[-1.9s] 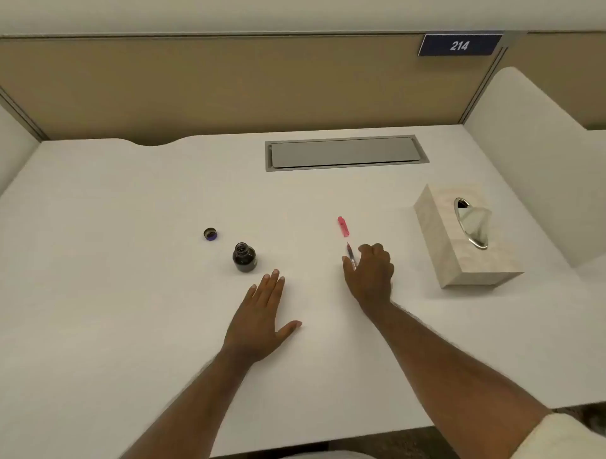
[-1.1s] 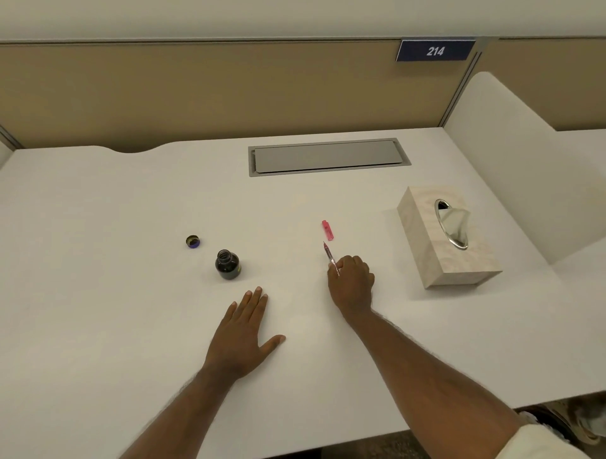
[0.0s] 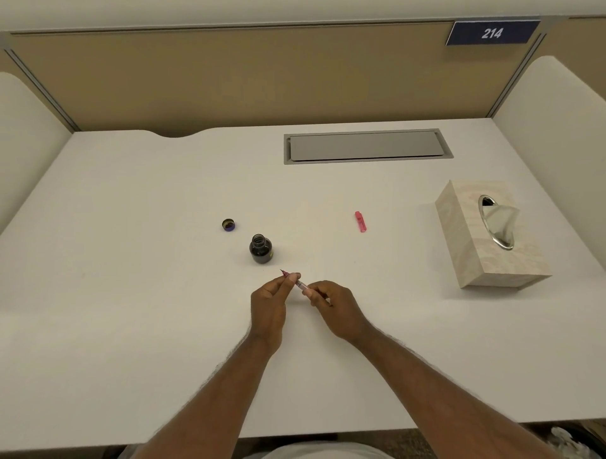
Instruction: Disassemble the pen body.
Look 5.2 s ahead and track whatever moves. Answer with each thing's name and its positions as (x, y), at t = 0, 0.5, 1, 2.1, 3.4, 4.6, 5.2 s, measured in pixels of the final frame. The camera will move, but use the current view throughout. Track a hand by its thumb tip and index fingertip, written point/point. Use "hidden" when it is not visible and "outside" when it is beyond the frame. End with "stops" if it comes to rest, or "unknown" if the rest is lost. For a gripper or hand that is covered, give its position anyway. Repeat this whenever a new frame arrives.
fountain pen nib section with red-tipped converter: (297, 282) (292, 283) (284, 285) (284, 287) (282, 280) (285, 281) (285, 285)
silver pen barrel: (306, 289) (310, 295) (295, 292) (298, 301) (298, 295) (309, 302) (305, 308)
left hand: (295, 278)/(300, 276) (286, 275)/(288, 276) (282, 274)/(283, 279) (283, 276)/(285, 286) (277, 277)/(280, 275) (284, 279)/(288, 277) (283, 282)/(286, 281)
right hand: (308, 290)/(307, 298) (297, 291)/(300, 288) (295, 295)/(298, 300) (296, 298)/(292, 302) (296, 292)/(292, 296) (303, 291)/(296, 295) (297, 292)/(289, 300)

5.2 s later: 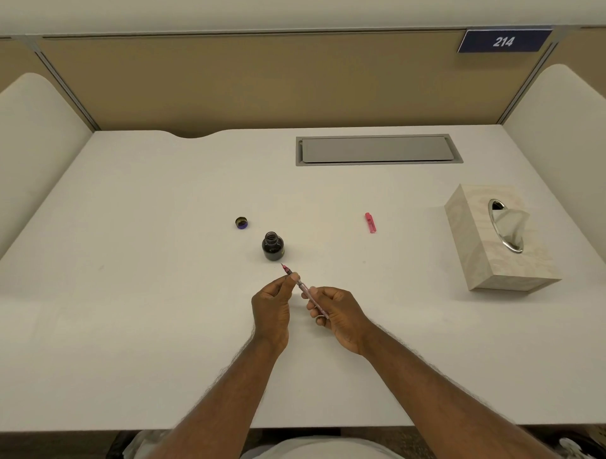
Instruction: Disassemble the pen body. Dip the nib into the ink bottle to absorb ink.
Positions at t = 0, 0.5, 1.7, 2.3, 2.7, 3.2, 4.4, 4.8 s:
fountain pen nib section with red-tipped converter: (297, 281) (292, 283) (289, 277) (291, 288) (287, 294) (289, 294) (283, 256) (294, 229)
silver pen barrel: (316, 304) (310, 306) hidden (364, 271) (376, 262) (376, 262) (370, 268) hidden
left hand: (295, 278)/(298, 277) (290, 280)/(293, 280) (281, 267)/(284, 267) (281, 276)/(284, 276) (278, 285)/(282, 284) (280, 284)/(284, 283) (269, 249)/(270, 250) (263, 248)/(254, 238)
right hand: (309, 288)/(301, 296) (299, 288)/(294, 292) (299, 294)/(300, 297) (355, 268)/(356, 270) (371, 257)/(371, 258) (372, 257)/(373, 258) (293, 263)/(294, 261) (302, 234)/(300, 234)

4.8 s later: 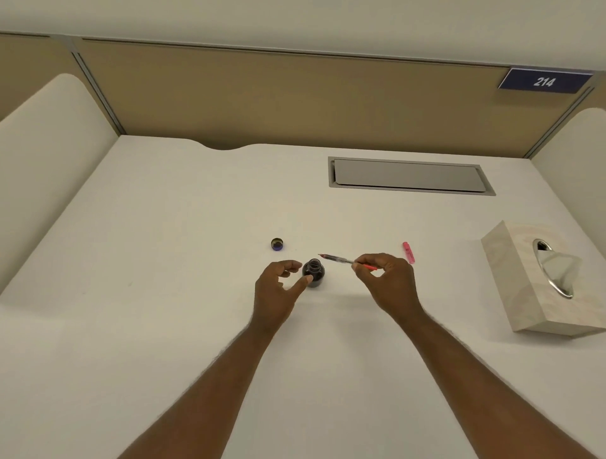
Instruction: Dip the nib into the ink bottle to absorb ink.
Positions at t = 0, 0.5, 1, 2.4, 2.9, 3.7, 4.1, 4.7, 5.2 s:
fountain pen nib section with red-tipped converter: (347, 261) (327, 261) (321, 258) stops
left hand: (309, 277)/(299, 265) (319, 269)/(315, 254) (321, 260)/(317, 258) (320, 264)/(317, 261) stops
right hand: (356, 267)/(354, 267) (338, 263)/(335, 263) (326, 255)/(325, 257) (324, 241)/(337, 253) (320, 250)/(327, 246) (326, 246)/(330, 245) stops

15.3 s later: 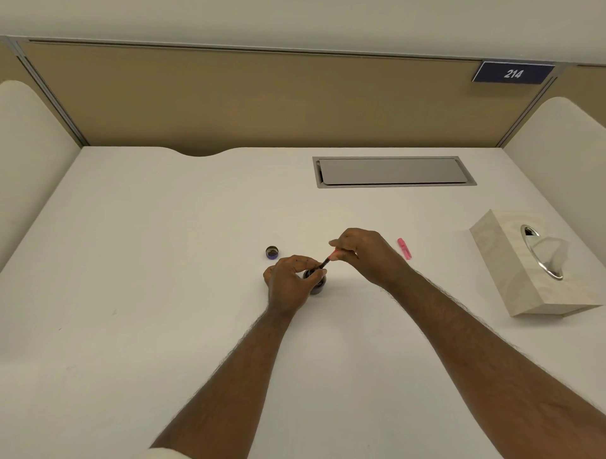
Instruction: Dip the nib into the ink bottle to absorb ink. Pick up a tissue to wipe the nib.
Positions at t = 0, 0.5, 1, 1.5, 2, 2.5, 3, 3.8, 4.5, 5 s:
fountain pen nib section with red-tipped converter: (323, 265) (323, 265) (322, 264) (326, 263) (349, 253) (385, 244) (397, 242) (410, 265) (416, 284) (417, 283)
white tissue: (550, 254) (550, 254) (550, 254) (550, 254) (550, 254) (550, 254) (550, 254) (551, 251) (551, 249) (576, 235)
left hand: (325, 270)/(324, 266) (325, 269)/(324, 264) (325, 269)/(325, 265) (326, 274)/(319, 262) (325, 277)/(317, 266) (378, 258)/(376, 256) (397, 241)/(395, 243) (408, 260)/(410, 263) (414, 279)/(416, 280) (415, 279)/(418, 279)
right hand: (333, 254)/(331, 245) (333, 252)/(332, 254) (332, 252)/(331, 256) (336, 252)/(336, 256) (371, 244)/(369, 245) (413, 248)/(408, 255) (420, 254)/(410, 256) (538, 235)/(541, 229) (563, 247)/(561, 251) (599, 222)/(594, 228)

